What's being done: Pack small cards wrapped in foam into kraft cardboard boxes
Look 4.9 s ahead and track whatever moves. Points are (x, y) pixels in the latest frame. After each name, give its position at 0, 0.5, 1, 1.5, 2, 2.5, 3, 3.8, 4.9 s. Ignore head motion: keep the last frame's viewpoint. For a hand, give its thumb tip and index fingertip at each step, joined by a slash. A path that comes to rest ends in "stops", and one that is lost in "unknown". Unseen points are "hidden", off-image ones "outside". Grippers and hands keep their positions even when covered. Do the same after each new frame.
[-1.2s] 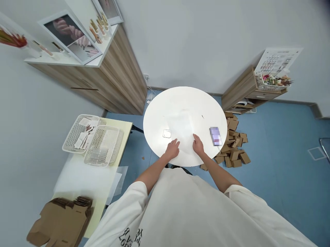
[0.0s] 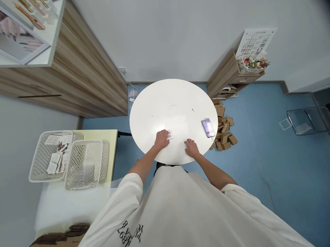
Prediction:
small card in clear case: (169, 135) (178, 135) (179, 135) (178, 134) (179, 134) hidden hidden hidden hidden
left hand: (167, 140)/(169, 134) (177, 139)/(180, 133) (178, 141)/(178, 135) (173, 137)/(172, 138) (176, 143)/(181, 140) (176, 138)/(179, 135) (175, 137)/(178, 134) (175, 142)/(177, 140) (173, 144)/(176, 137)
right hand: (187, 149)/(185, 143) (187, 149)/(184, 144) (188, 145)/(185, 145) (185, 141)/(185, 137) (186, 135)/(186, 136) (187, 140)/(183, 135) (183, 141)/(180, 135) (180, 143)/(179, 142) (183, 137)/(187, 135)

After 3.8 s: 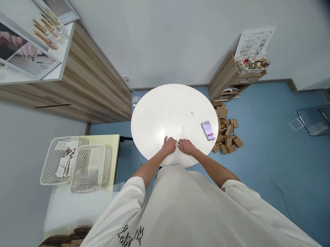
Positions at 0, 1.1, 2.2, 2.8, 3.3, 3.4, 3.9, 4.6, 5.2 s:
white foam sheet: (176, 134) (173, 137) (172, 137) (175, 135) (175, 136) (175, 136) (172, 138) (170, 138) (146, 135)
left hand: (174, 146)/(176, 144) (172, 148)/(176, 140) (167, 142)/(164, 142) (173, 144)/(175, 142) (172, 146)/(176, 139) (173, 147)/(176, 140) (171, 142)/(169, 138) (167, 146)/(167, 138) (141, 146)/(143, 137)
right hand: (179, 147)/(179, 146) (182, 140)/(186, 139) (178, 145)/(175, 140) (179, 145)/(175, 140) (181, 149)/(175, 140) (180, 149)/(175, 141) (175, 140)/(174, 137) (170, 143)/(171, 138) (150, 143)/(147, 135)

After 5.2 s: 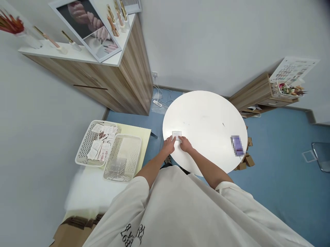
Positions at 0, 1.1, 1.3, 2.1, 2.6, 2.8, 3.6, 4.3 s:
kraft cardboard box: (72, 234) (72, 234) (72, 234) (72, 234) (89, 236) (89, 235) outside (144, 168)
left hand: (174, 146)/(176, 137) (153, 165)/(153, 157) (141, 168)/(142, 159) (119, 235)/(113, 230) outside outside outside (146, 225)/(150, 212)
right hand: (182, 145)/(179, 136) (160, 158)/(155, 154) (148, 159)/(143, 156) (129, 216)/(122, 218) outside outside outside (161, 204)/(150, 197)

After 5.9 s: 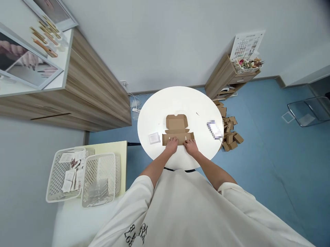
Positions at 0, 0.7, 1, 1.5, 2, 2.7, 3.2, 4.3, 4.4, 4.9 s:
left hand: (175, 146)/(178, 142) (177, 143)/(181, 135) (177, 143)/(180, 136) (175, 144)/(180, 135) (168, 144)/(167, 134) (170, 143)/(170, 137) (174, 145)/(175, 138) (176, 144)/(177, 133) stops

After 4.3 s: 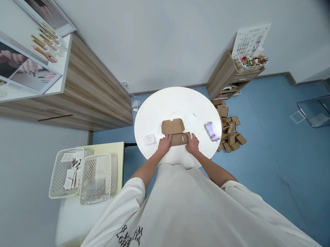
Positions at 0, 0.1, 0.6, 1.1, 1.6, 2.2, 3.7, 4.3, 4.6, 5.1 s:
white foam sheet: (150, 139) (150, 139) (150, 139) (150, 139) (151, 140) (158, 139) (173, 139) hidden hidden hidden
left hand: (171, 146)/(172, 135) (170, 146)/(172, 135) (170, 146)/(172, 136) (170, 147)/(172, 137) (152, 140)/(149, 136) (157, 141)/(156, 142) (160, 125)/(167, 128) (166, 146)/(167, 139) (167, 146)/(166, 135) (166, 135)/(166, 131)
right hand: (188, 144)/(187, 133) (189, 144)/(188, 134) (180, 143)/(182, 136) (180, 146)/(182, 140) (181, 145)/(179, 134) (182, 145)/(179, 133) (190, 124)/(184, 125) (182, 143)/(181, 140) (181, 145)/(182, 135) (183, 136)/(183, 131)

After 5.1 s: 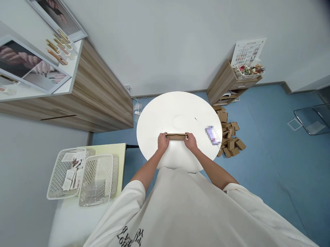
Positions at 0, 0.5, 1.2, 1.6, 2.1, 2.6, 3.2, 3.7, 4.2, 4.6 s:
kraft cardboard box: (176, 137) (176, 137) (176, 145) (178, 148) (218, 144) (260, 122) hidden hidden hidden hidden
left hand: (169, 137)/(168, 133) (170, 142)/(169, 134) (169, 152)/(168, 144) (173, 154)/(170, 146) (211, 154)/(212, 144) (243, 144)/(244, 136) (212, 151)/(210, 143) (156, 179)/(152, 170) (105, 214)/(101, 206) (96, 208)/(94, 198)
right hand: (185, 138)/(185, 133) (183, 141)/(184, 134) (184, 150)/(184, 144) (184, 155)/(185, 147) (225, 153)/(229, 144) (256, 146)/(254, 140) (226, 147)/(221, 142) (166, 172)/(162, 168) (111, 201)/(108, 198) (95, 191)/(94, 191)

